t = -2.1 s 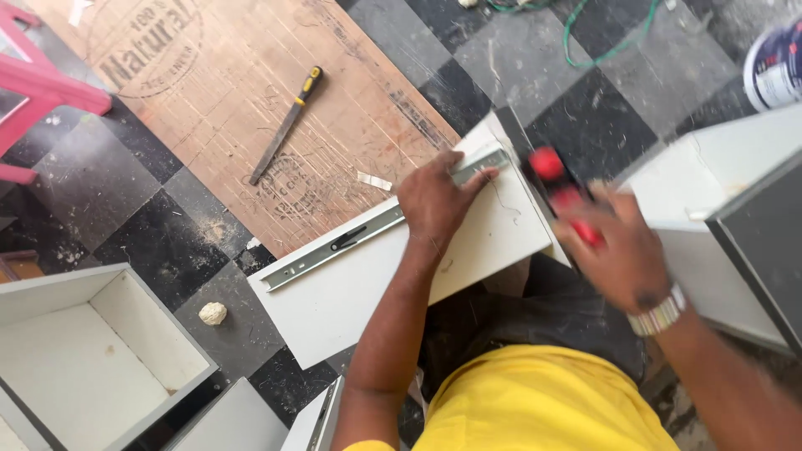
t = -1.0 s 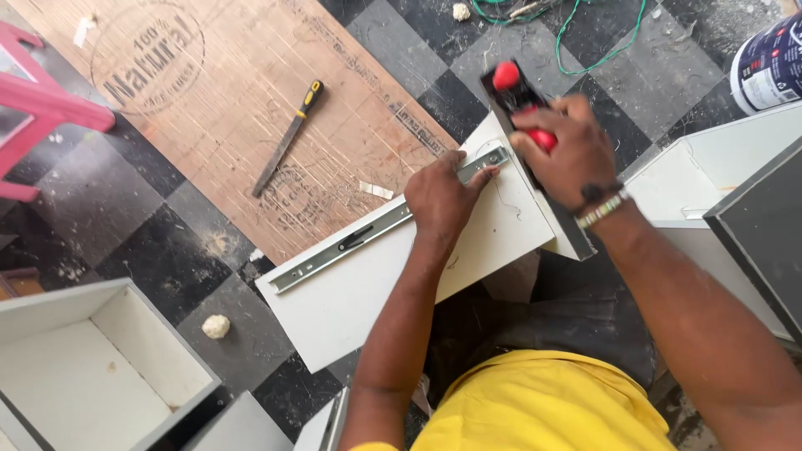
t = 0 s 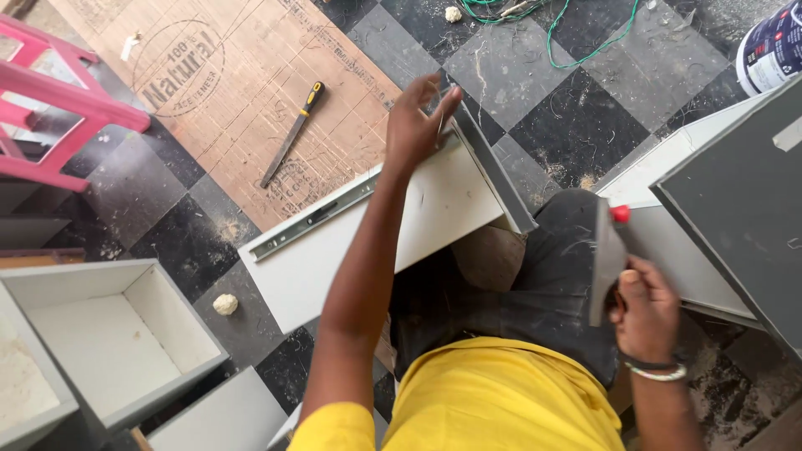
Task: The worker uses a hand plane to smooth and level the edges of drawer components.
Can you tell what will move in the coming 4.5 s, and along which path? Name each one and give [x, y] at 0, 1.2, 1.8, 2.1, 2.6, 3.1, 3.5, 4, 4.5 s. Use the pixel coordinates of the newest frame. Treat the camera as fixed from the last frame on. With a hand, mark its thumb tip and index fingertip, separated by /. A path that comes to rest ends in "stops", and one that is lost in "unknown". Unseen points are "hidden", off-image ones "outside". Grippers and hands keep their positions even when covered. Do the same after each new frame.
black hand plane with red knob and handle: [609, 261] [602, 298] [563, 322] [574, 346] [636, 287] [582, 343] [636, 308] [596, 304] [538, 303]
left hand: [451, 89]/[436, 80] [502, 293]/[505, 263] [531, 320]/[536, 300] [520, 317]/[523, 314] [288, 210]/[278, 216] [553, 338]/[557, 328] [280, 254]/[292, 243] [459, 328]/[437, 285] [560, 338]/[544, 301]
right hand: [630, 273]/[622, 260] [646, 312]/[584, 301] [606, 312]/[546, 322] [621, 333]/[545, 335] [663, 319]/[634, 272] [631, 363]/[571, 308] [680, 330]/[616, 298] [598, 351]/[591, 292] [571, 324]/[545, 304]

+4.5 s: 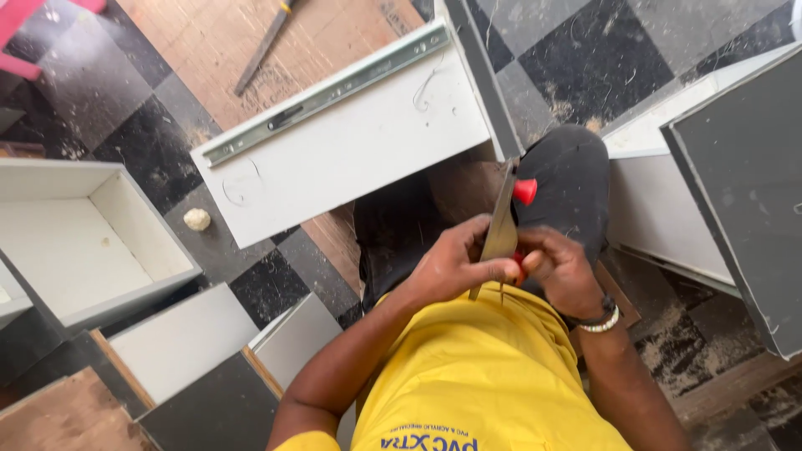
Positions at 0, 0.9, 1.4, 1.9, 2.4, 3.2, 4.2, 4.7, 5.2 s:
black hand plane with red knob and handle: [503, 234] [512, 246] [511, 256] [491, 237] [447, 238] [598, 208] [544, 152] [531, 167] [489, 39]
white drawer with grey front and metal slide: [348, 135] [348, 135] [348, 135] [348, 135] [348, 135] [341, 133] [350, 148] [340, 150] [343, 148]
left hand: [516, 270]/[510, 233] [506, 264]/[498, 221] [480, 228]/[470, 224] [514, 277]/[484, 195] [477, 256]/[464, 199] [520, 157]/[509, 124] [439, 34]/[415, 46] [437, 31]/[410, 33] [437, 33]/[412, 32]
right hand: [534, 260]/[512, 237] [511, 265]/[500, 239] [505, 280]/[510, 233] [505, 261]/[492, 248] [558, 239]/[604, 185] [620, 237]/[599, 203] [544, 205]/[553, 148] [520, 193]/[527, 160] [471, 77]/[486, 45]

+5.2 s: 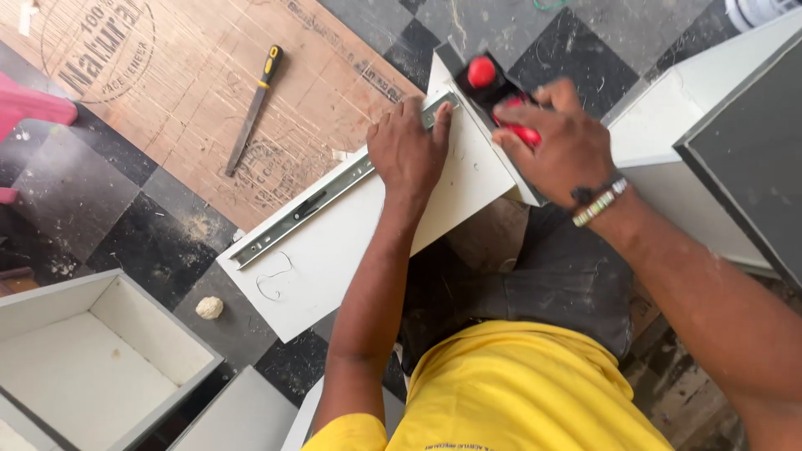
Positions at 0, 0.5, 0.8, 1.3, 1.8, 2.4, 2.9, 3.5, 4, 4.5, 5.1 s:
black hand plane with red knob and handle: [505, 105] outside [575, 44] [601, 169] [494, 70] [553, 79] [569, 128] [518, 75] [464, 33] [485, 43] [587, 132]
left hand: [449, 104]/[419, 105] [450, 111]/[420, 110] [452, 112]/[426, 104] [464, 35]/[458, 39] [412, 91]/[411, 120] [416, 71]/[411, 88] [450, 48]/[447, 47] [434, 45]/[435, 45] [391, 39]/[398, 42] [387, 40]/[394, 43] [455, 56]/[446, 53]
right hand: [495, 141]/[502, 110] [416, 6]/outside [566, 62]/[569, 43] [600, 185]/[608, 161] [486, 106]/[491, 81] [555, 83]/[560, 62] [578, 135]/[580, 115] [519, 87]/[520, 63] [449, 34]/[457, 23] [470, 43]/[475, 30] [598, 144]/[604, 121]

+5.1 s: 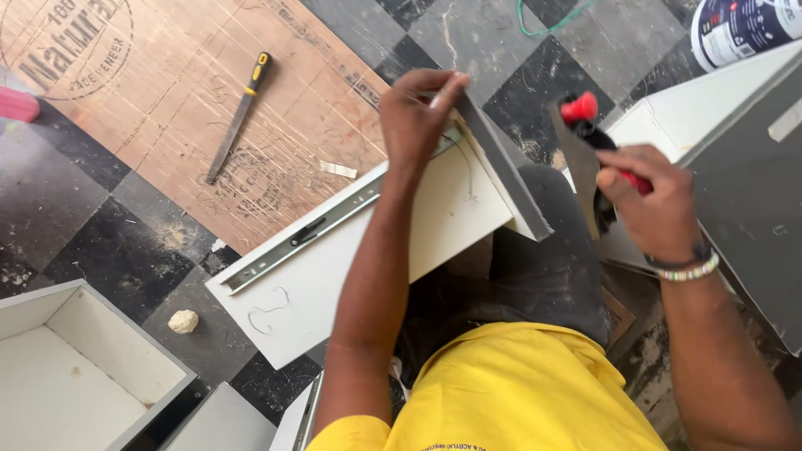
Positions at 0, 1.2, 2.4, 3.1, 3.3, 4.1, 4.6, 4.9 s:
black hand plane with red knob and handle: [588, 163] [642, 257] [797, 179] outside outside hidden hidden hidden
white drawer with grey front and metal slide: [366, 244] [355, 231] [357, 240] [377, 223] [379, 222] [381, 203] [333, 177] [320, 168]
left hand: [463, 82]/[453, 78] [543, 225]/[544, 202] [428, 161]/[394, 143] [450, 148]/[414, 133] [449, 152]/[411, 138] [390, 305]/[305, 255] [218, 205]/[206, 171] [196, 178]/[196, 167]
right hand: [598, 175]/[603, 153] [647, 275]/[645, 247] outside/[801, 168] unknown

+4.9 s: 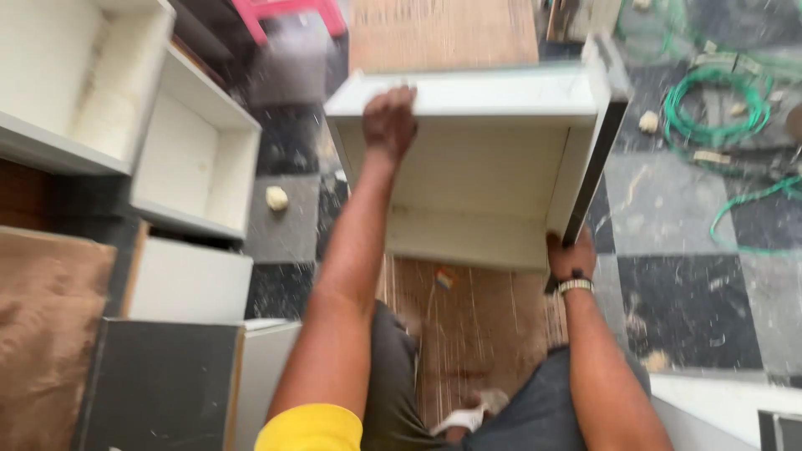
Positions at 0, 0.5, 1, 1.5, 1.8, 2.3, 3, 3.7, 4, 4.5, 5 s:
white drawer with grey front and metal slide: [470, 169] [456, 178] [444, 213] [447, 204] [446, 208] [440, 211] [466, 194] [446, 208] [444, 208] [454, 205] [455, 203]
left hand: [405, 98]/[411, 93] [405, 108]/[408, 102] [403, 142]/[405, 138] [416, 139]/[413, 132] [419, 154]/[414, 142] [422, 200]/[413, 177] [378, 181]/[385, 190] [579, 231]/[539, 238] [593, 223]/[546, 224] [581, 222]/[550, 231] [585, 247]/[544, 258]
right hand: [546, 233]/[566, 219] [546, 247]/[558, 233] [532, 280]/[545, 272] [531, 248]/[546, 247] [532, 246]/[548, 246] [532, 237]/[552, 223] [529, 229]/[559, 217] [535, 263]/[543, 255] [538, 261]/[554, 251] [542, 279]/[562, 264] [556, 310]/[562, 306]

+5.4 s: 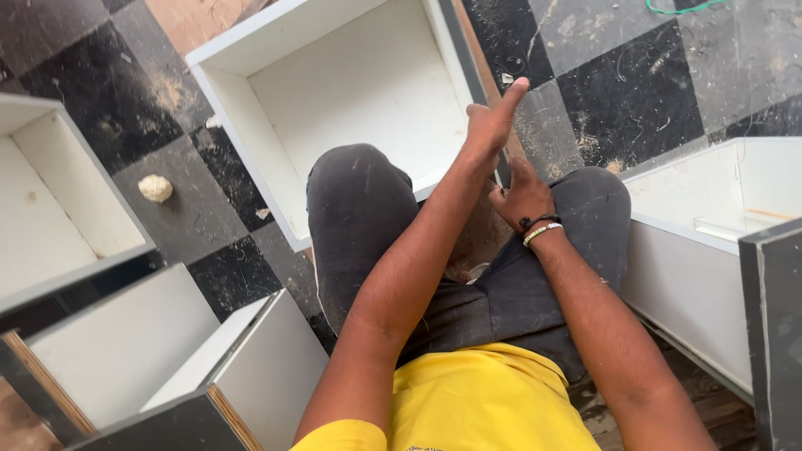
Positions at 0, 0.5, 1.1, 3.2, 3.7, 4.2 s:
black hand plane with red knob and handle: hidden hidden hidden hidden [718, 155] [352, 78]
white drawer with grey front and metal slide: [345, 100] [343, 106] [354, 103] [360, 101] [350, 104] [370, 87]
left hand: [524, 84]/[475, 111] [524, 90]/[471, 110] [508, 73]/[445, 72] [470, 4]/outside outside [277, 33]/outside

